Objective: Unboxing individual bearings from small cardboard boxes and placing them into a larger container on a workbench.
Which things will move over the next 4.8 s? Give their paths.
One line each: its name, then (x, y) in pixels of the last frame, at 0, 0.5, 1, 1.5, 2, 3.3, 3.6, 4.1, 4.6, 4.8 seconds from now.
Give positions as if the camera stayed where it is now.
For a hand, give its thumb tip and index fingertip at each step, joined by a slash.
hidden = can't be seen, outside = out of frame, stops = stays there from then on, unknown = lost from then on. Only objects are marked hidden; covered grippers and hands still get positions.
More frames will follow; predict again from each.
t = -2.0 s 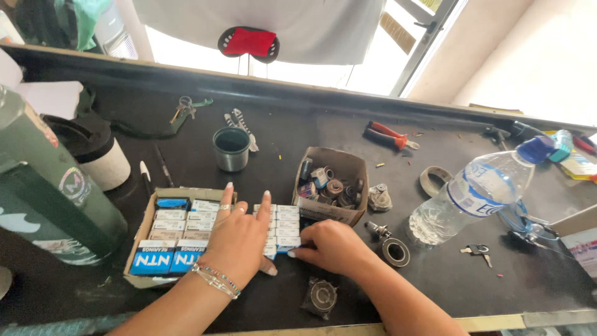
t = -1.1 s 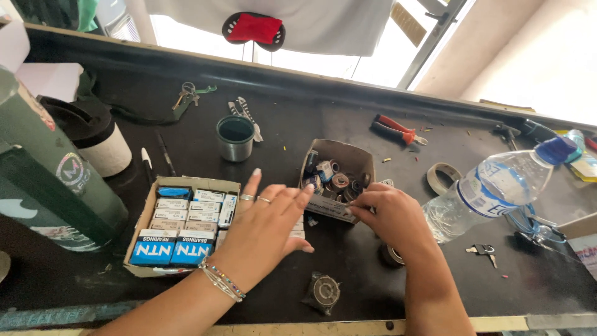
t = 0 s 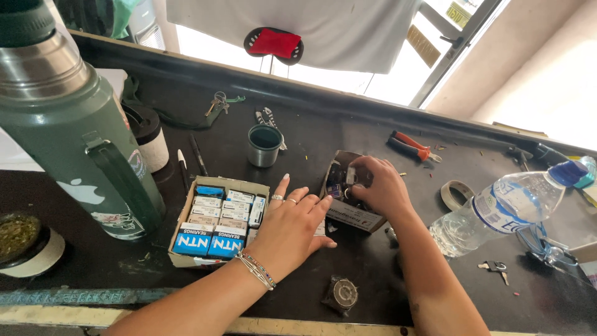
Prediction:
open brown cardboard box of loose bearings: (356, 189) (356, 189) (356, 189) (356, 189) (356, 189) (356, 189) (359, 188) (372, 184) (370, 189) (370, 191)
small blue and white NTN bearing box: (354, 175) (342, 197) (346, 215) (345, 212) (345, 212) (316, 213) stops
left hand: (335, 247)/(330, 198) (343, 227)/(339, 182) (343, 225)/(345, 199) (341, 213)/(342, 196) (340, 214)/(341, 196) (319, 184)/(316, 167) (328, 189)/(320, 172) (329, 190)/(321, 171) (335, 211)/(327, 180) (330, 213)/(325, 180)
right hand: (357, 190)/(353, 167) (335, 210)/(356, 186) (341, 220)/(358, 207) (352, 218)/(364, 205) (353, 218)/(364, 206) (381, 182)/(398, 174) (391, 180)/(390, 171) (404, 183)/(405, 165) (401, 185)/(404, 168) (402, 186)/(405, 171)

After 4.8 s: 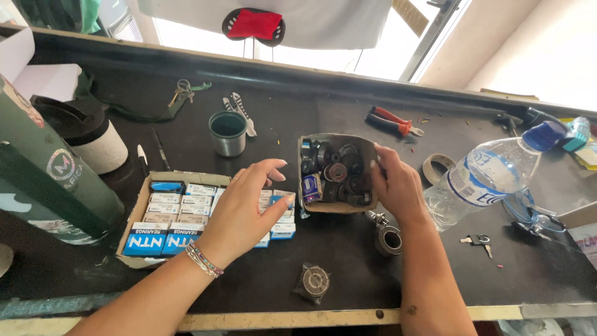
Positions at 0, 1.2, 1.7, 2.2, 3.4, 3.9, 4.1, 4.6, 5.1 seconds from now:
small blue and black bearing box: (307, 156) (307, 156) (307, 156) (320, 164) (329, 181) (328, 189) (329, 194) (318, 172) (297, 164)
left hand: (287, 202)/(281, 166) (312, 194)/(292, 162) (304, 195)/(297, 164) (305, 199)/(299, 165) (309, 188)/(314, 156) (315, 183)/(325, 168) (318, 191)/(325, 180) (311, 180)/(307, 146) (285, 169)/(285, 155)
right hand: (374, 166)/(376, 149) (373, 168)/(377, 153) (369, 161)/(377, 142) (313, 179)/(321, 149) (325, 197)/(334, 159) (325, 212)/(327, 183) (328, 220)/(326, 190) (328, 196)/(339, 153) (342, 197)/(343, 193)

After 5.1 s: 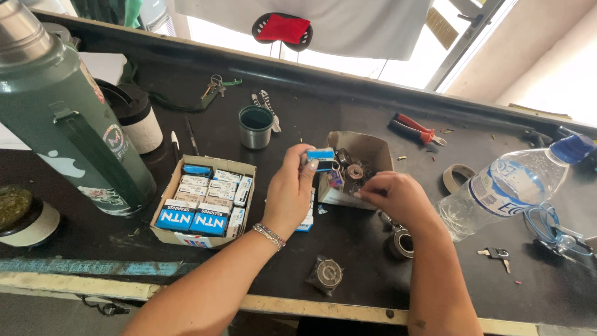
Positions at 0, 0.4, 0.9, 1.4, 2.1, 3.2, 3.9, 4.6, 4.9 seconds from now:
open brown cardboard box of loose bearings: (355, 169) (361, 178) (363, 188) (364, 188) (364, 188) (345, 177) stops
small blue and black bearing box: (321, 160) (312, 155) (316, 170) (317, 171) (320, 171) (331, 168) (335, 181) (305, 151) (306, 152)
blue-sealed bearing in clear plastic wrap: hidden hidden hidden hidden hidden (360, 165) (357, 171) (319, 181) (320, 182)
left hand: (311, 161)/(311, 149) (305, 160)/(307, 141) (330, 185)/(320, 180) (328, 186)/(321, 180) (329, 187)/(323, 181) (342, 187)/(331, 168) (351, 195)/(347, 160) (313, 168)/(320, 161) (310, 168)/(319, 163)
right hand: (361, 195)/(363, 192) (353, 218)/(357, 216) (352, 230)/(355, 227) (352, 198)/(353, 192) (344, 169)/(348, 167) (383, 158)/(381, 160) (379, 165)/(376, 163) (341, 190)/(333, 193) (339, 189)/(332, 194)

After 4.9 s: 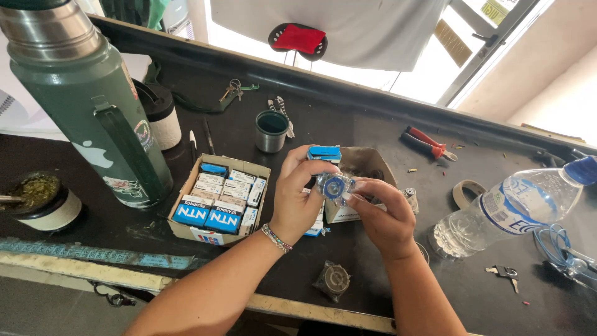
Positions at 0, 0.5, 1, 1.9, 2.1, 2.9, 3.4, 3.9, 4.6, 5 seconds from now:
small blue and black bearing box: (325, 157) (329, 161) (339, 169) (352, 194) (352, 193) (348, 184) (354, 194) (354, 187) stops
blue-sealed bearing in clear plastic wrap: (335, 187) (333, 192) (368, 173) (359, 182) (361, 182) hidden hidden hidden hidden hidden
left hand: (326, 172)/(336, 168) (330, 176)/(338, 175) (351, 183)/(347, 161) (360, 212)/(359, 163) (360, 211)/(359, 165) (356, 203)/(346, 168) (367, 219)/(353, 180) (362, 211)/(352, 173) (361, 208)/(350, 171) (362, 209)/(352, 160)
right hand: (352, 195)/(346, 199) (346, 199)/(347, 197) (376, 180)/(375, 175) (370, 180)/(364, 173) (373, 178)/(361, 174) (350, 192)/(358, 173) (373, 173)/(364, 180) (370, 174)/(359, 175) (367, 183)/(358, 168) (367, 184)/(357, 173)

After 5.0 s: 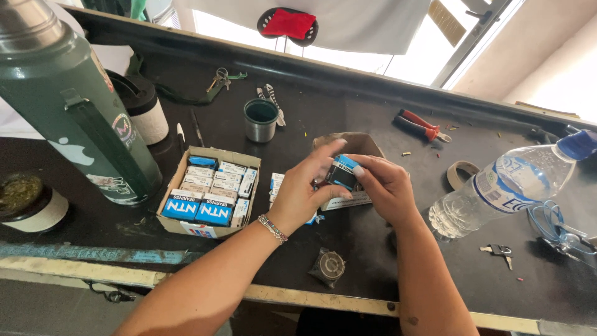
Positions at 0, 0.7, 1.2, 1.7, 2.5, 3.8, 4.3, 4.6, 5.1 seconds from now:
small blue and black bearing box: (343, 174) (344, 175) (349, 181) (343, 185) (341, 181) (326, 177) (346, 190) (343, 192) (337, 181)
left hand: (353, 195)/(341, 145) (352, 197)/(347, 151) (355, 197)/(357, 171) (331, 180)/(351, 161) (353, 187)/(352, 171) (329, 188)/(325, 152) (337, 189)/(343, 180) (331, 189)/(338, 184) (327, 180)/(330, 177)
right hand: (357, 169)/(347, 158) (358, 166)/(351, 161) (361, 172)/(347, 162) (343, 195)/(343, 158) (352, 180)/(351, 155) (335, 186)/(332, 173) (342, 184)/(354, 176) (339, 188)/(350, 178) (330, 188)/(340, 175)

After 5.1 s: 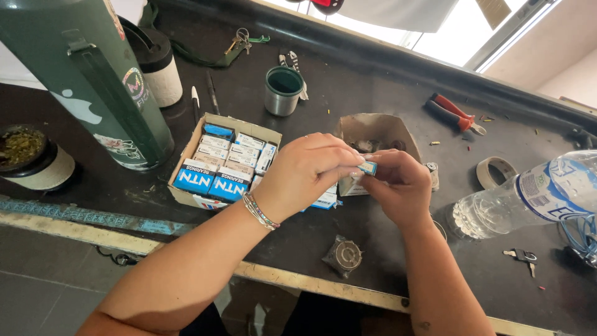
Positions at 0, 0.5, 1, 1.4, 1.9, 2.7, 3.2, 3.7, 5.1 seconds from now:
small blue and black bearing box: (366, 168) (360, 161) (358, 166) (355, 165) (353, 165) (347, 168) (331, 173) (331, 173) hidden
small purple bearing box: hidden hidden hidden hidden hidden hidden (358, 168) (358, 168) (374, 150)
left hand: (359, 167)/(362, 164) (356, 159)/(358, 157) (353, 152)/(352, 155) (352, 152)/(352, 148) (348, 154)/(349, 149) (358, 187)/(349, 125) (324, 182)/(344, 139) (345, 170)/(349, 138) (341, 208)/(355, 186)
right hand: (355, 174)/(369, 160) (350, 174)/(366, 156) (338, 172)/(363, 142) (337, 175)/(358, 143) (336, 175)/(359, 143) (346, 178)/(368, 136) (395, 150)/(403, 130) (394, 156)/(409, 131) (376, 158)/(373, 144)

